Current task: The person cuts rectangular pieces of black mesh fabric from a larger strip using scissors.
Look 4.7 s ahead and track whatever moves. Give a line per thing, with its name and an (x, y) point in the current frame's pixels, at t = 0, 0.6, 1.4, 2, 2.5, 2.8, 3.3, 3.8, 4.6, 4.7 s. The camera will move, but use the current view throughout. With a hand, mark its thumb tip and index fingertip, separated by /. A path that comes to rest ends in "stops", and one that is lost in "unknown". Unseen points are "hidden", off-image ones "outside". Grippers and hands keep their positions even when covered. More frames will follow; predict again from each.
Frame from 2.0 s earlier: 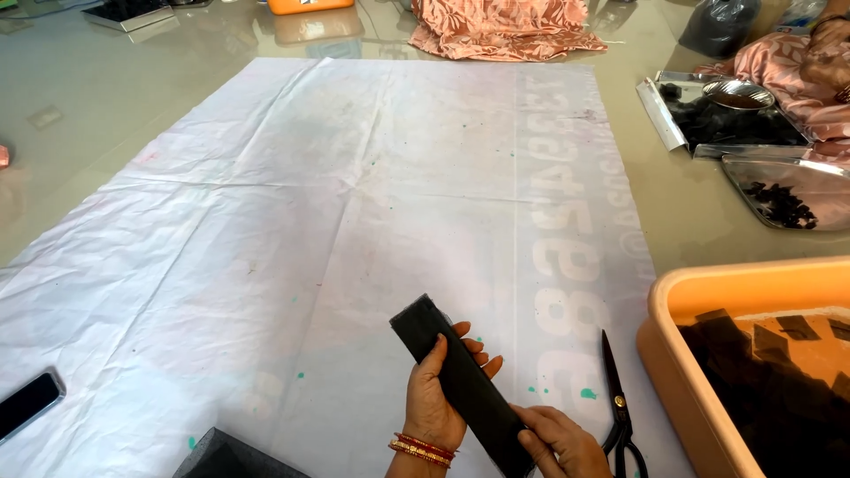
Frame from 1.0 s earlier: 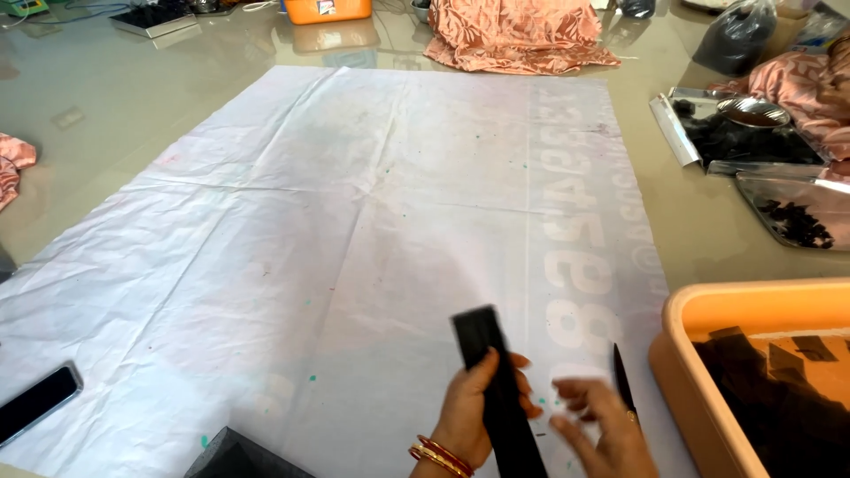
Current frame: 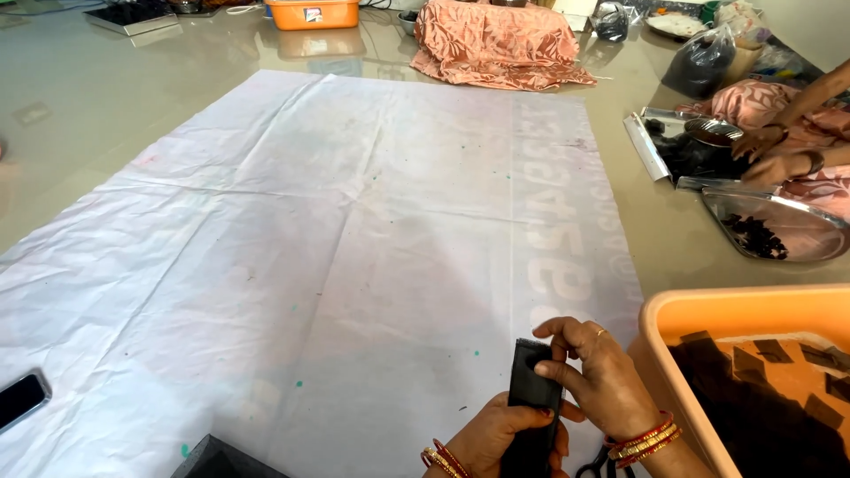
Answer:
stack of black mesh strips: (533, 422) (515, 420) (533, 411) (535, 411) (549, 423) (563, 453) (559, 443) (556, 442) (534, 416) (532, 414)
left hand: (549, 415)/(575, 415) (516, 371)/(542, 379) (525, 405)/(527, 403) (535, 407)/(529, 400) (535, 410)/(542, 400) (524, 405)/(532, 400) (551, 424)/(555, 439) (547, 416)/(553, 432) (526, 408)/(530, 405) (525, 409)/(531, 403)
right hand: (537, 368)/(539, 334) (550, 416)/(535, 410) (536, 417)/(523, 405) (550, 417)/(536, 410) (558, 421)/(563, 424) (572, 415)/(563, 414) (585, 419)/(565, 413) (584, 421)/(560, 394) (554, 420)/(550, 435) (553, 417)/(557, 435)

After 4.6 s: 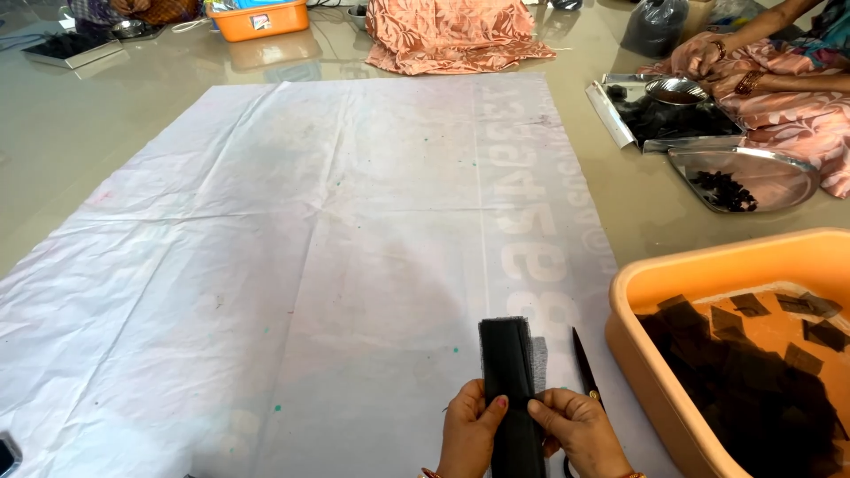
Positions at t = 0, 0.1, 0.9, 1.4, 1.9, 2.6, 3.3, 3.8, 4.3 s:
stack of black mesh strips: (513, 401) (510, 399) (516, 404) (521, 409) (517, 418) (493, 411) (451, 381) stops
left hand: (503, 395)/(507, 391) (502, 396)/(508, 389) (512, 401)/(519, 389) (483, 379)/(513, 385) (510, 401)/(515, 388) (477, 387)/(481, 372) (424, 361)/(428, 354) (424, 359)/(427, 353) (413, 362)/(431, 343)
right hand: (532, 402)/(530, 418) (532, 399)/(537, 417) (523, 386)/(535, 378) (520, 387)/(531, 370) (528, 388)/(530, 361) (506, 408)/(510, 371) (507, 437)/(521, 440) (508, 438)/(517, 438) (489, 455)/(493, 423)

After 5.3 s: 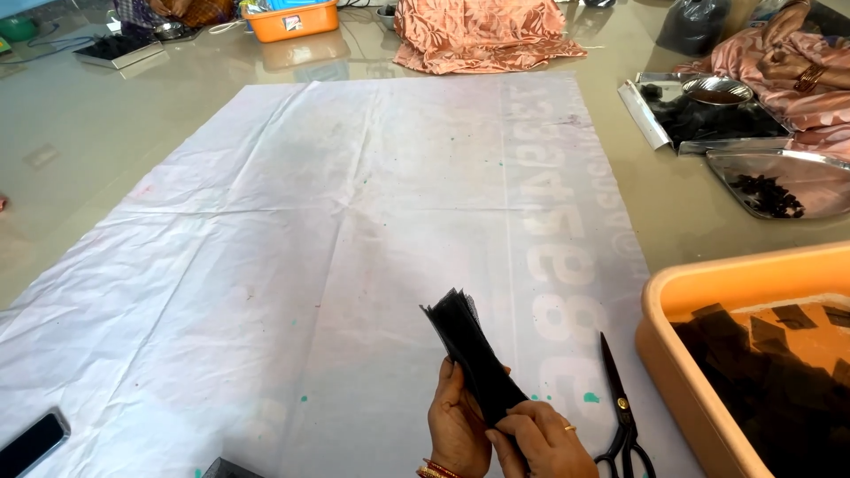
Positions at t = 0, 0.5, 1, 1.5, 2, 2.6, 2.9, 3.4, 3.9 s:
left hand: (451, 361)/(475, 349) (450, 363)/(476, 351) (454, 361)/(470, 349) (456, 363)/(471, 349) (460, 364)/(470, 352) (443, 358)/(457, 343) (438, 356)/(450, 342) (436, 353)/(450, 336) (445, 354)/(463, 335)
right hand: (493, 435)/(505, 425) (507, 430)/(512, 412) (504, 430)/(517, 402) (512, 428)/(508, 386) (513, 412)/(516, 372) (530, 451)/(549, 449) (527, 455)/(543, 434) (529, 459)/(519, 440) (484, 414)/(492, 385)

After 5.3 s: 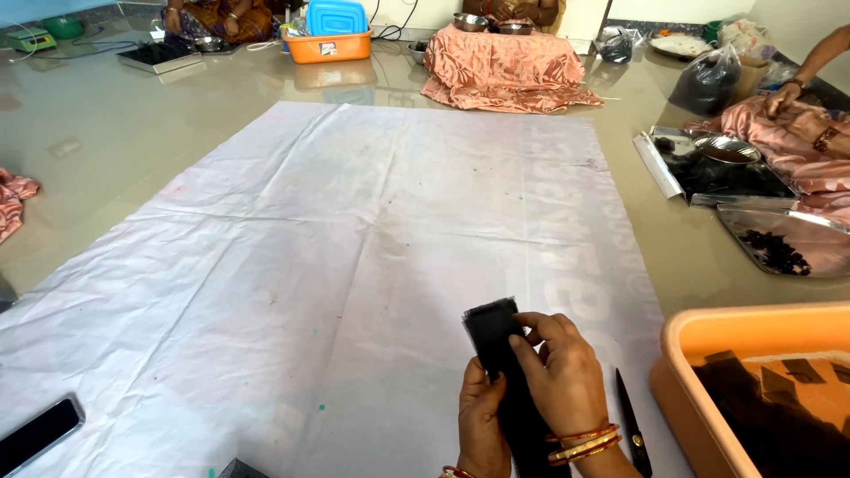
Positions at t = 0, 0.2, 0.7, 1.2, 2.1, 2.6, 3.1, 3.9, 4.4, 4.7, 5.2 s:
stack of black mesh strips: (511, 385) (513, 388) (514, 383) (513, 381) (516, 416) (511, 426) (510, 426) (519, 416) (524, 419) (524, 420) (555, 416)
left hand: (500, 370)/(504, 354) (503, 370)/(507, 357) (503, 372)/(506, 356) (502, 367)/(508, 354) (511, 365)/(534, 365) (498, 366)/(511, 371) (487, 367)/(503, 360) (508, 373)/(531, 378) (528, 382)/(546, 388) (516, 373)/(538, 381) (543, 402)/(550, 405)
right hand: (515, 339)/(519, 320) (513, 340)/(518, 321) (522, 351)/(525, 340) (519, 341)/(524, 344) (512, 399)/(501, 386) (536, 454)/(529, 459) outside (543, 405)/(554, 406) (520, 358)/(537, 367) (561, 390)/(567, 383) (568, 429)/(558, 431)

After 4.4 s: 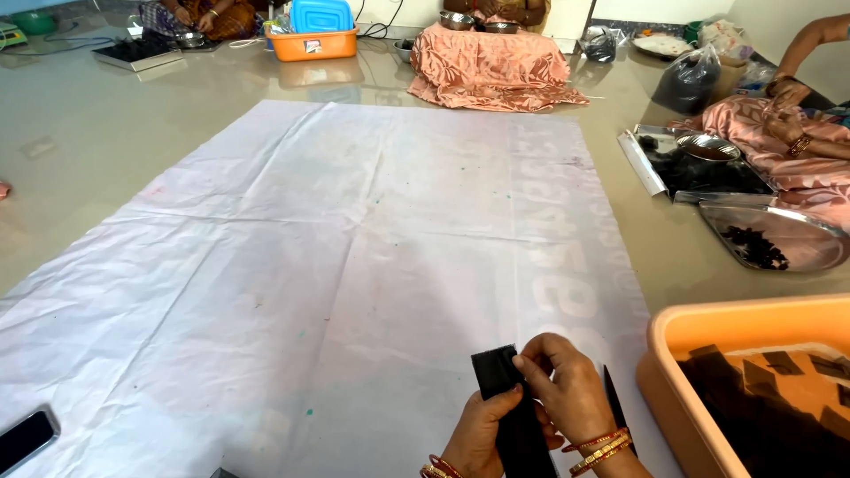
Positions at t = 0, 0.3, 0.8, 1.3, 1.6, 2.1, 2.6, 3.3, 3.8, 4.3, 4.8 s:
stack of black mesh strips: (515, 421) (515, 421) (547, 417) (552, 459) (558, 455) (557, 459) (562, 424) (546, 424) (557, 455) (552, 451) (525, 427)
left hand: (519, 384)/(537, 389) (506, 375)/(529, 382) (534, 403)/(541, 405) (544, 424)/(548, 418) (545, 428)/(556, 429) (539, 426)/(551, 429) (546, 437)/(556, 429) (529, 414)/(538, 410) (530, 426)/(535, 416) (537, 426)/(547, 420) (510, 408)/(518, 396)
right hand: (511, 359)/(527, 368) (552, 391)/(558, 383) (559, 430)/(549, 431) (575, 449)/(562, 436) (587, 426)/(576, 430) (587, 435)/(570, 426) (578, 419)/(576, 416) (567, 431)/(555, 417) (585, 432)/(572, 421) (582, 410)/(576, 386) (551, 444)/(548, 427)

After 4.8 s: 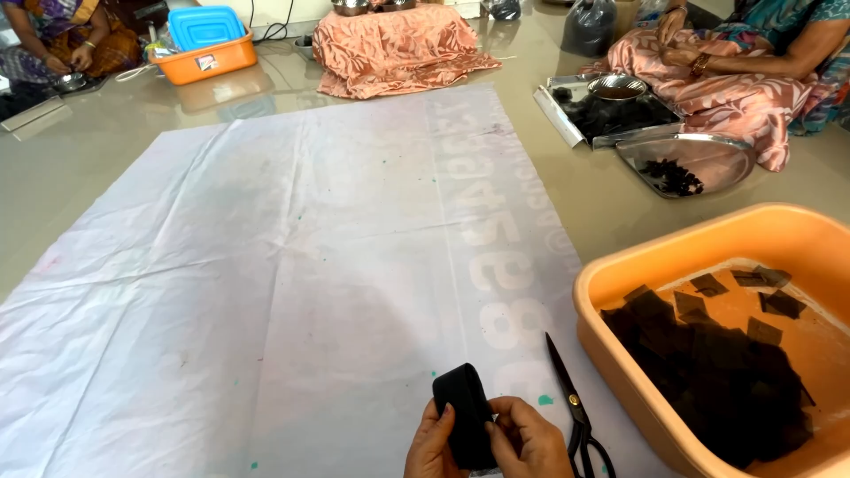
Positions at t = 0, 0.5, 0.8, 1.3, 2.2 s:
stack of black mesh strips: (465, 417) (466, 417) (464, 416) (471, 422) (492, 436)
left hand: (447, 402)/(456, 385) (446, 403)/(458, 387) (448, 404)/(460, 388) (451, 406)/(463, 388) (481, 423)/(495, 406)
right hand: (492, 427)/(486, 411) (478, 438)/(485, 404) (482, 437)/(482, 399) (494, 403)/(482, 376) (509, 405)/(503, 388)

